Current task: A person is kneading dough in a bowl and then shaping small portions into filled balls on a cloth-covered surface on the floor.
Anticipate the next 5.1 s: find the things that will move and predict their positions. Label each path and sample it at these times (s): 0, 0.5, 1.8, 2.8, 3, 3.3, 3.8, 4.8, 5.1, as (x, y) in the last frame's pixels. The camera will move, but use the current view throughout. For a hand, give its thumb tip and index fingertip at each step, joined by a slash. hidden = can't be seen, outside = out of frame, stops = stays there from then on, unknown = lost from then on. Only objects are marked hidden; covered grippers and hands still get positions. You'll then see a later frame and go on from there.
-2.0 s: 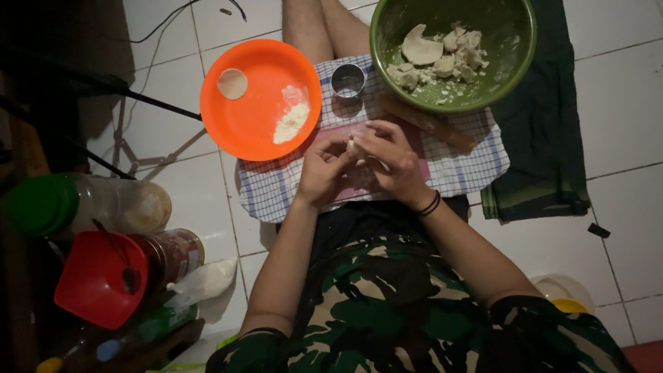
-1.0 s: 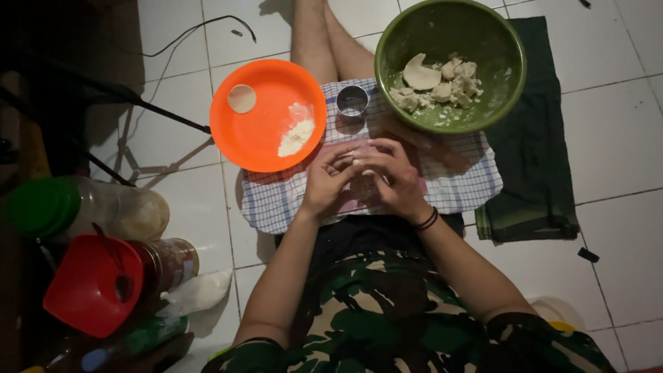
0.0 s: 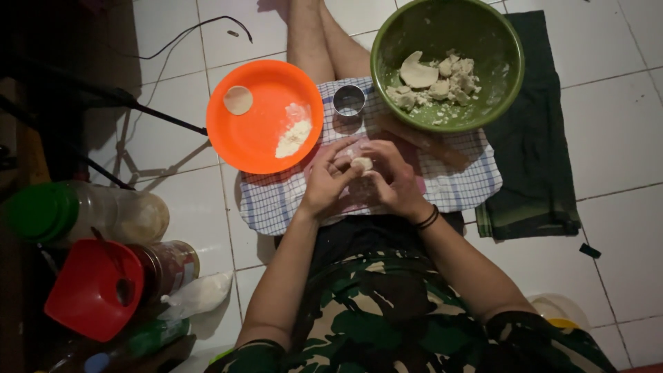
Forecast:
small piece of white dough: (362, 164) (353, 161) (356, 160) (363, 162) (358, 162) (358, 161) (364, 148) (362, 164) (362, 161)
left hand: (365, 164)/(356, 130) (363, 166)/(357, 139) (362, 159)/(352, 136) (359, 156)/(356, 130) (360, 153)/(354, 130) (362, 161)/(358, 138) (366, 158)/(365, 139) (370, 165)/(365, 159) (371, 162)/(364, 156)
right hand: (364, 170)/(362, 152) (360, 171)/(355, 157) (361, 176)/(354, 150) (362, 171)/(367, 139) (358, 172)/(358, 146) (366, 168)/(359, 150) (368, 154)/(369, 141) (365, 169)/(366, 162) (366, 167)/(365, 159)

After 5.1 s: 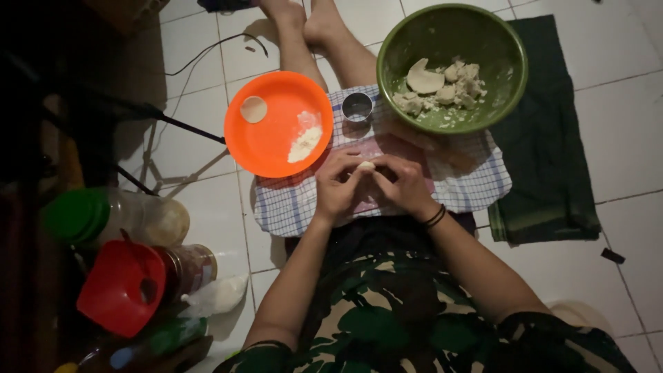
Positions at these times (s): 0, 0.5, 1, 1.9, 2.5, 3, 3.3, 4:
left hand: (374, 167)/(368, 162) (368, 170)/(363, 164) (366, 165)/(359, 161) (361, 172)/(360, 166) (369, 174)/(365, 165) (369, 171)/(365, 167) (365, 169)/(362, 163) (364, 167)/(360, 161)
right hand: (370, 173)/(369, 165) (373, 169)/(375, 165) (366, 175)/(369, 157) (377, 182)/(365, 166) (372, 181)/(366, 157) (372, 177)/(363, 153) stops

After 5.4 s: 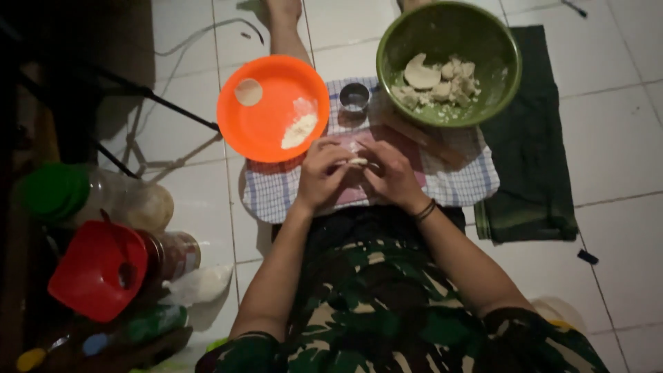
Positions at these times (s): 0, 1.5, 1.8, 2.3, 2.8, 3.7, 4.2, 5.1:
right hand: (362, 171)/(355, 144) (365, 173)/(359, 143) (363, 172)/(359, 141) (362, 171)/(358, 140) (363, 168)/(358, 146) (362, 167)/(357, 150) (364, 169)/(359, 145) (369, 167)/(373, 153)

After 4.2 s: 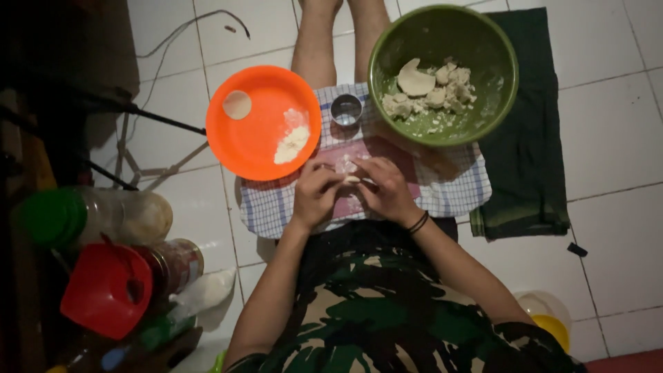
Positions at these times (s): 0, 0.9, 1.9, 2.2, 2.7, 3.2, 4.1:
small piece of white dough: (351, 179) (355, 173) (351, 176) (351, 176) (353, 170) (350, 168) (353, 162)
left hand: (345, 181)/(344, 178) (354, 184)/(345, 165) (357, 180)/(350, 170) (353, 179)/(346, 174) (355, 172)/(352, 166) (351, 171)/(347, 161) (351, 162)/(349, 157)
right hand: (357, 183)/(352, 161) (362, 182)/(366, 168) (359, 185)/(358, 161) (359, 186)/(361, 167) (362, 180)/(366, 162) (358, 174)/(359, 157) (350, 170)/(356, 147)

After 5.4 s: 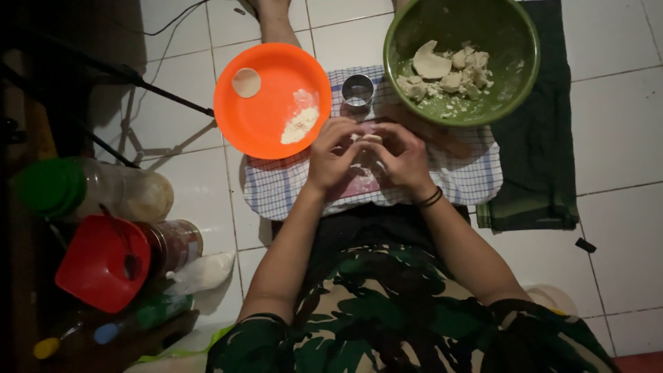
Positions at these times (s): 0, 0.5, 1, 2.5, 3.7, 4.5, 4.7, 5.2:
small piece of white dough: (368, 139) (366, 144) (364, 138) (287, 119) (290, 116) (279, 107) (277, 107) (283, 105)
left hand: (368, 140)/(363, 128) (372, 142)/(368, 131) (366, 139)/(363, 128) (297, 113)/(291, 114) (283, 110)/(285, 99) (295, 114)/(282, 103) (288, 104)/(285, 109) (291, 105)/(286, 105)
right hand: (367, 145)/(370, 126) (364, 152)/(364, 125) (363, 147)/(374, 110) (376, 141)/(372, 128) (372, 144)/(370, 132) (372, 146)/(370, 132) (372, 145)/(369, 132) (366, 142)/(363, 134)

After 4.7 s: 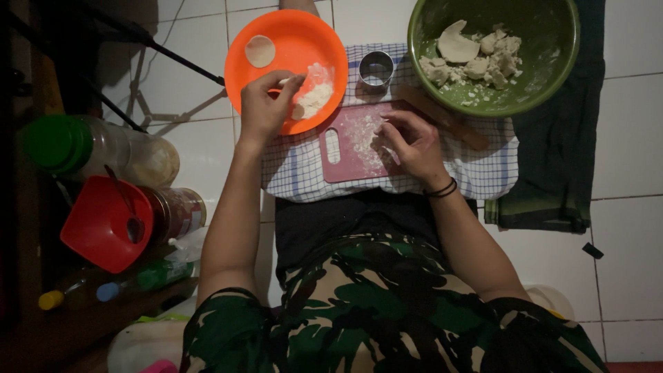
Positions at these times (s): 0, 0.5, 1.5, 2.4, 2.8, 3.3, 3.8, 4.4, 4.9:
small piece of white dough: (289, 81) (295, 79) (303, 84) (373, 129) (379, 135) stops
left hand: (301, 79)/(297, 84) (303, 80)/(298, 80) (310, 84)/(301, 85) (378, 132)/(373, 123) (382, 136)/(377, 131) (375, 134)/(370, 129) (370, 138)/(371, 131) (370, 135)/(371, 130) (376, 137)/(377, 133)
right hand: (384, 130)/(383, 116) (379, 127)/(377, 118) (379, 126)/(377, 117) (379, 135)/(380, 125) (380, 137)/(379, 132) stops

